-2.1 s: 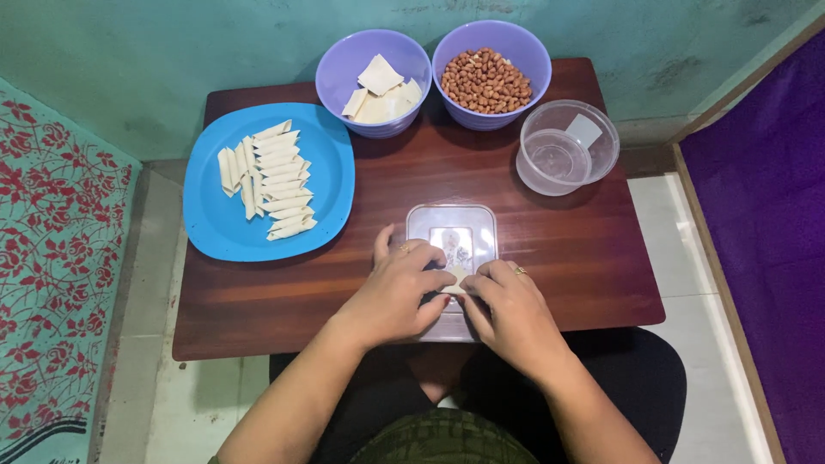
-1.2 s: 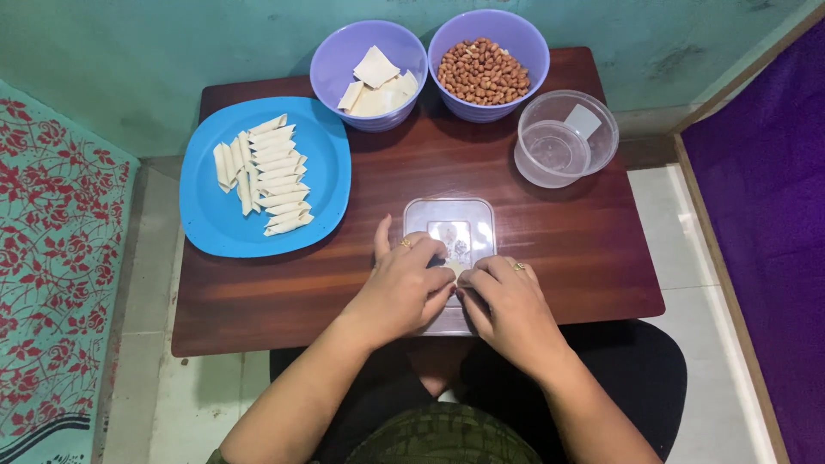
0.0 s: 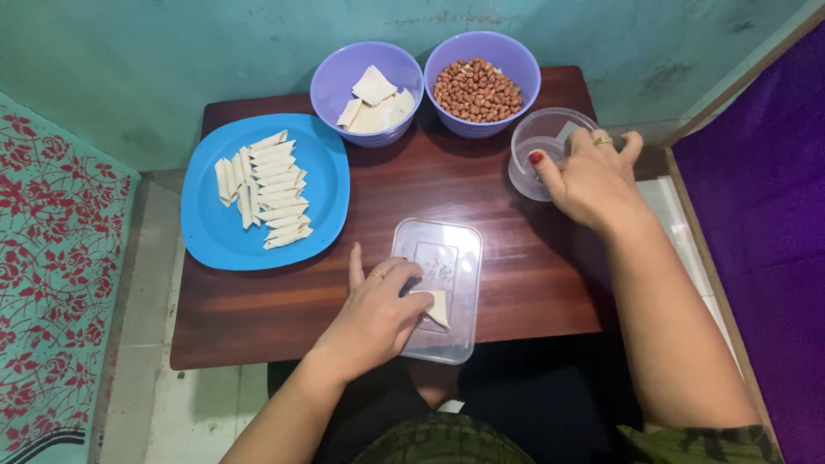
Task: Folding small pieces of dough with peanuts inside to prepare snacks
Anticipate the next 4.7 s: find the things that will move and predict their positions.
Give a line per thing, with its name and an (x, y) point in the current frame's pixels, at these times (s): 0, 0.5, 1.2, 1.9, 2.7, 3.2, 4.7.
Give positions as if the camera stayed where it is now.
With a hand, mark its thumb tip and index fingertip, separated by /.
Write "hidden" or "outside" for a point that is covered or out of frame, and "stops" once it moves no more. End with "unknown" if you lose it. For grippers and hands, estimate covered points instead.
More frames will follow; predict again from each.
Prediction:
clear rectangular plastic lid: (434, 290) (433, 291) (433, 289) (433, 290) (433, 291) (435, 290) (414, 288)
left hand: (418, 314)/(425, 305) (418, 318)/(423, 312) (408, 315)/(424, 312) (412, 317)/(425, 314) (410, 317)/(427, 313) (411, 314)/(421, 313) (434, 319)/(428, 306)
right hand: (539, 152)/(565, 185) (502, 331)/(453, 299) (456, 350)/(434, 305) (456, 353)/(441, 308) (451, 359)/(437, 311) (455, 349)/(443, 300) (448, 322)/(443, 299)

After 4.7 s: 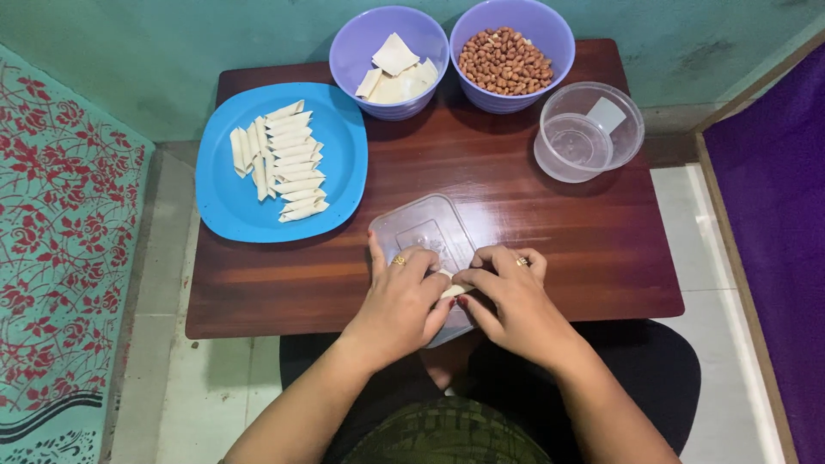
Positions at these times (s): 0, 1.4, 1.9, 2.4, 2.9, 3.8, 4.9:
small pale dough piece: (451, 286) (450, 282) (448, 280) (454, 280) (454, 273) (453, 270) (451, 256)
left hand: (449, 301)/(443, 287) (448, 295)/(441, 291) (449, 294)/(445, 288) (448, 285)/(444, 280) (450, 278)/(444, 274) (448, 277)/(442, 270) (439, 260)/(443, 252)
right hand: (463, 304)/(458, 281) (459, 298)/(460, 284) (459, 295)/(458, 283) (461, 296)/(458, 280) (466, 294)/(460, 273) (479, 292)/(469, 249) (472, 306)/(466, 258)

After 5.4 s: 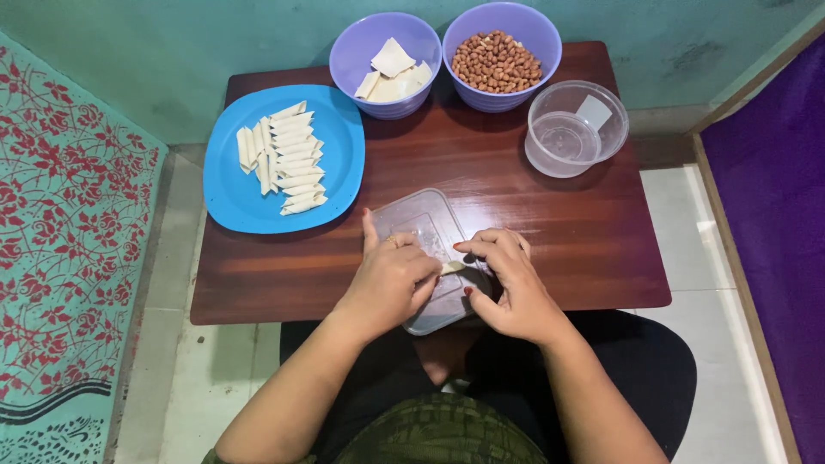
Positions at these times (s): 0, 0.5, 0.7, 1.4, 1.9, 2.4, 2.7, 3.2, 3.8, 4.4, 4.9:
small pale dough piece: (450, 267) (440, 258) (436, 255) (431, 246) (429, 242) (434, 274) (431, 268) (429, 256) (429, 250) (428, 259) (430, 264)
left hand: (437, 277)/(437, 270) (435, 263)/(432, 256) (437, 259)/(434, 249) (429, 254)/(425, 248) (427, 246)/(425, 239) (429, 278)/(426, 271) (425, 273)/(424, 270) (421, 266)/(422, 261) (422, 258)/(420, 252) (424, 265)/(420, 259) (426, 271)/(424, 266)
right hand: (467, 292)/(459, 251) (460, 287)/(450, 260) (453, 282)/(446, 256) (447, 251)/(442, 243) (448, 247)/(442, 240) (446, 276)/(444, 272) (447, 277)/(444, 269) (448, 264)/(440, 256) (444, 255)/(438, 248) (452, 254)/(443, 243) (444, 270)/(439, 263)

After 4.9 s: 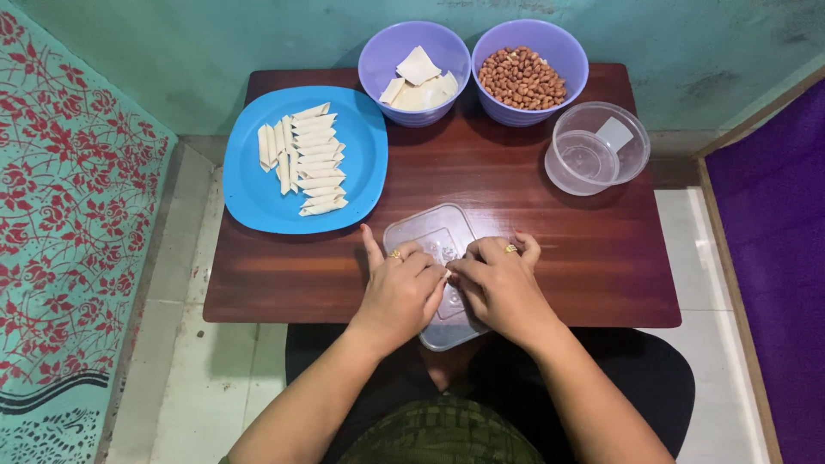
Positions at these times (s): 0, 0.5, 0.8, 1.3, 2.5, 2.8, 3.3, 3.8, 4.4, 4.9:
small pale dough piece: (447, 273) (454, 259) (470, 256) (464, 282) (465, 261) (463, 256) (465, 253) (472, 279) (469, 267) (465, 259)
clear rectangular plastic lid: (438, 275) (443, 272) (460, 264) stops
left hand: (444, 280)/(442, 275) (450, 266)/(446, 257) (462, 261)/(461, 252) (464, 289)/(461, 279) (457, 264)/(458, 260) (458, 263)/(459, 252) (456, 252)/(458, 249) (468, 286)/(463, 282) (464, 281)/(464, 270) (460, 280)/(465, 263)
right hand: (460, 280)/(456, 272) (462, 279)/(453, 244) (478, 272)/(477, 235) (475, 293)/(477, 287) (471, 268)/(471, 261) (473, 266)/(470, 255) (471, 268)/(469, 251) (482, 288)/(477, 276) (483, 284)/(473, 261) (477, 290)/(475, 251)

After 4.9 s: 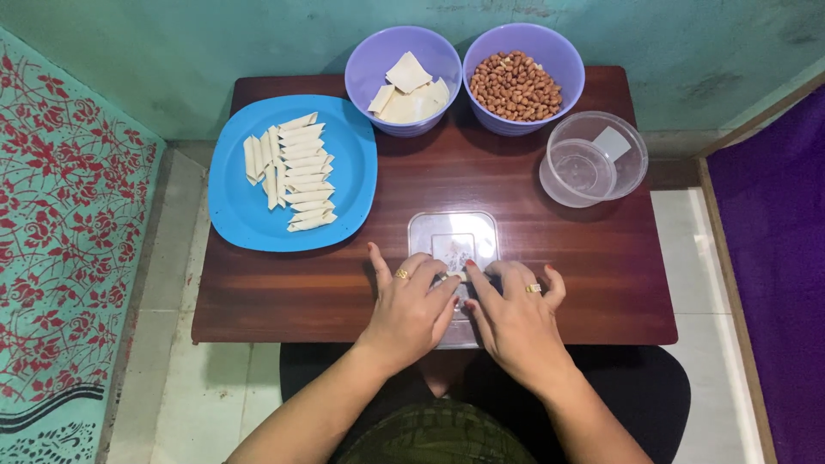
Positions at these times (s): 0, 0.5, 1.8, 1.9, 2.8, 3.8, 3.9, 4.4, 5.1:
small pale dough piece: (458, 276) (456, 266) (456, 298) (455, 295) (459, 270) (453, 243) (404, 222) (263, 187) (267, 186)
left hand: (453, 297)/(458, 281) (451, 294)/(461, 267) (450, 298)/(455, 298) (449, 303)/(453, 294) (442, 285)/(451, 270) (444, 258)/(434, 255) (408, 232)/(404, 235) (255, 198)/(255, 193) (260, 199)/(267, 193)
right hand: (471, 307)/(468, 267) (461, 298)/(467, 259) (462, 326)/(463, 293) (458, 325)/(462, 286) (483, 313)/(462, 265) (466, 301)/(485, 240) (471, 300)/(490, 244) (474, 298)/(488, 247) (473, 296)/(484, 250)

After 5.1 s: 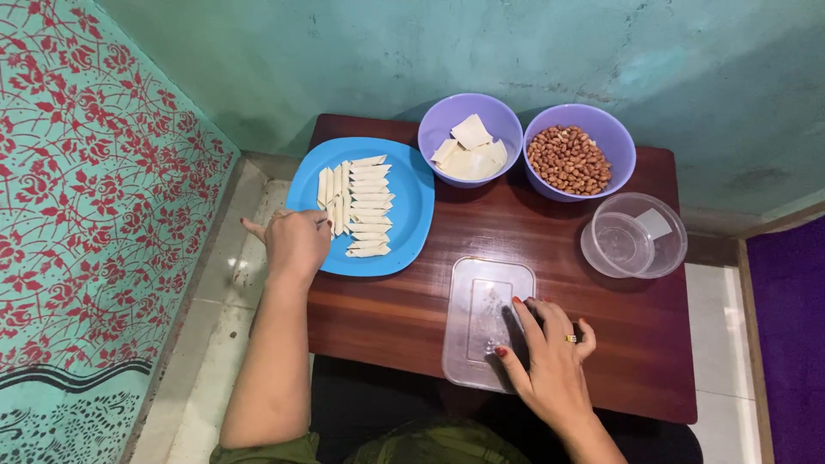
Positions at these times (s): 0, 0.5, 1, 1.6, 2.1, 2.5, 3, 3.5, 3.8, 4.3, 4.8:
flat square dough piece: hidden hidden hidden hidden hidden (460, 144) (494, 326) stops
left hand: (321, 225)/(327, 220) (322, 235)/(325, 223) (325, 233)/(322, 229) (454, 148)/(454, 144) (454, 147)/(463, 147) (472, 136)/(465, 142) (483, 346)/(481, 346) (482, 348)/(481, 329) (482, 349)/(481, 335) (479, 344)/(482, 335) (476, 340)/(478, 338)
right hand: (502, 348)/(517, 306) (504, 348)/(516, 306) (507, 347)/(515, 307) (524, 348)/(526, 314) (526, 344)/(526, 314) (532, 343)/(529, 315) (529, 341)/(521, 326) (496, 345)/(497, 316) (496, 349)/(498, 320) (591, 172)/(577, 177) (576, 168)/(569, 180)

